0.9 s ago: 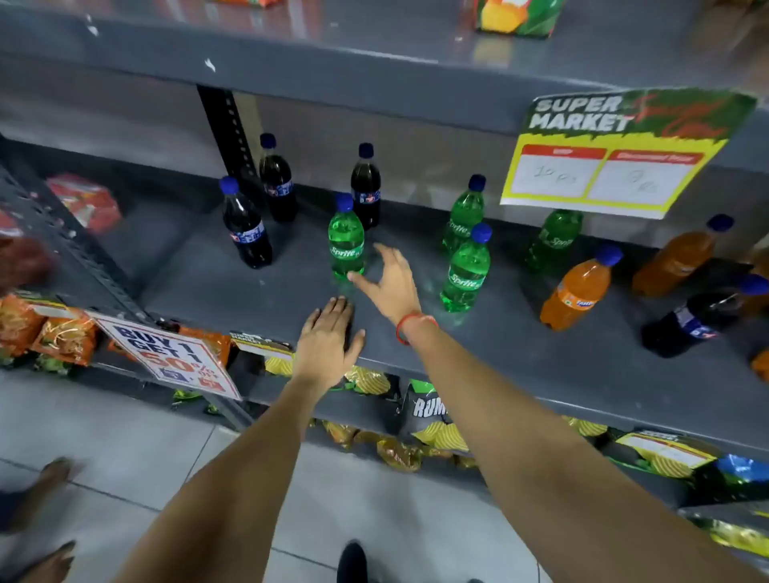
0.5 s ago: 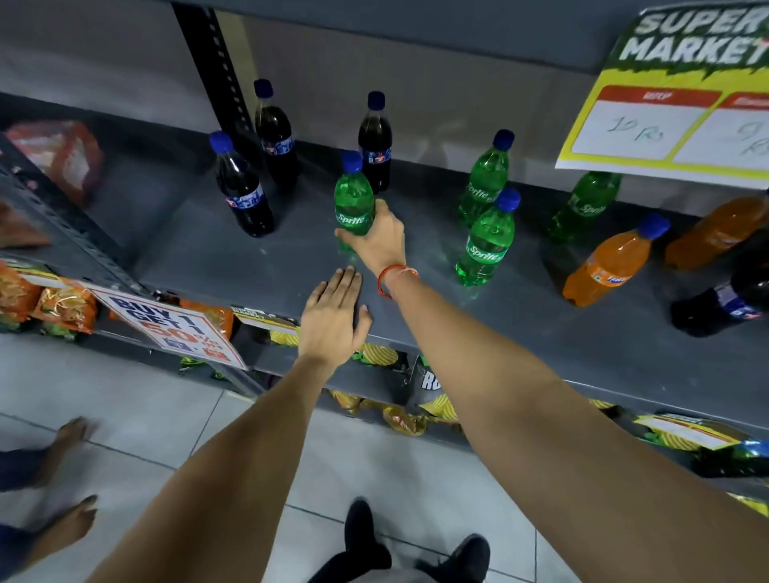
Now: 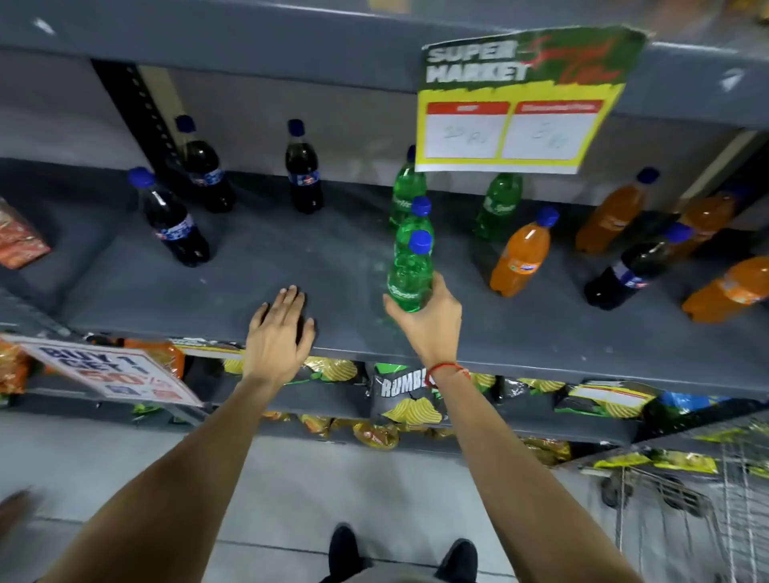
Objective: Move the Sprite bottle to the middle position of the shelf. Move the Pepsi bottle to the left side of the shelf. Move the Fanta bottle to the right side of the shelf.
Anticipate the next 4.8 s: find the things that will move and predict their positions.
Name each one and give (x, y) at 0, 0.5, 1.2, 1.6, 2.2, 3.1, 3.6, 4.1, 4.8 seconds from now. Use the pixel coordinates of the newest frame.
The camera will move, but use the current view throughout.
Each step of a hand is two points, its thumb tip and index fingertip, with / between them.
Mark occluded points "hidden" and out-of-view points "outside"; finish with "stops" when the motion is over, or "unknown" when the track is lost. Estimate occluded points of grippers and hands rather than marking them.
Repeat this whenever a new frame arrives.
green Sprite bottle: (411, 274) (489, 284) stops
dark Pepsi bottle: (633, 270) (633, 270) (637, 280) (511, 325) (303, 231) (297, 232) (289, 232) stops
left hand: (310, 319)/(298, 301) (467, 357)/(435, 323) (475, 364)/(440, 319) (428, 352)/(406, 317) (294, 317)/(275, 294) (289, 314)/(272, 294) (339, 314)/(327, 293) (478, 346)/(444, 310) (477, 351)/(444, 306)
right hand: (386, 295)/(412, 282) (478, 307)/(504, 285) (606, 288)/(636, 281) (477, 349)/(507, 335) (283, 253)/(314, 235) (284, 270)/(307, 251) (370, 308)/(384, 300) (524, 302)/(539, 295) (503, 275)/(526, 276)

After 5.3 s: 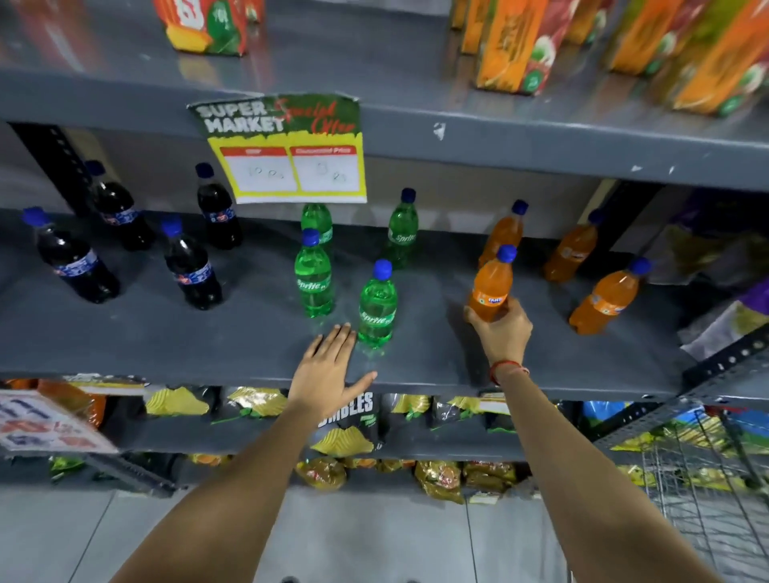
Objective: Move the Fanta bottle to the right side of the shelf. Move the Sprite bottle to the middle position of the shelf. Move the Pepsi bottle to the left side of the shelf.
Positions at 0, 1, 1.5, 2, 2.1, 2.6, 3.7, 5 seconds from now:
green Sprite bottle: (377, 305) (377, 305) (377, 305) (396, 288) (407, 277) (415, 282) (412, 281) (400, 278)
orange Fanta bottle: (491, 286) (524, 291) stops
left hand: (374, 367)/(346, 342) (375, 364)/(345, 341) (380, 370)/(346, 341) (381, 380)/(346, 340) (380, 381)/(347, 339) (381, 381)/(348, 337) (356, 370)/(332, 332) (193, 359)/(172, 340)
right hand: (467, 310)/(488, 308) (500, 313)/(526, 308) (389, 331)/(425, 311) (379, 317)/(399, 309) (391, 308)/(409, 299) (391, 310)/(426, 293) (391, 316)/(423, 306) (175, 302)/(208, 288)

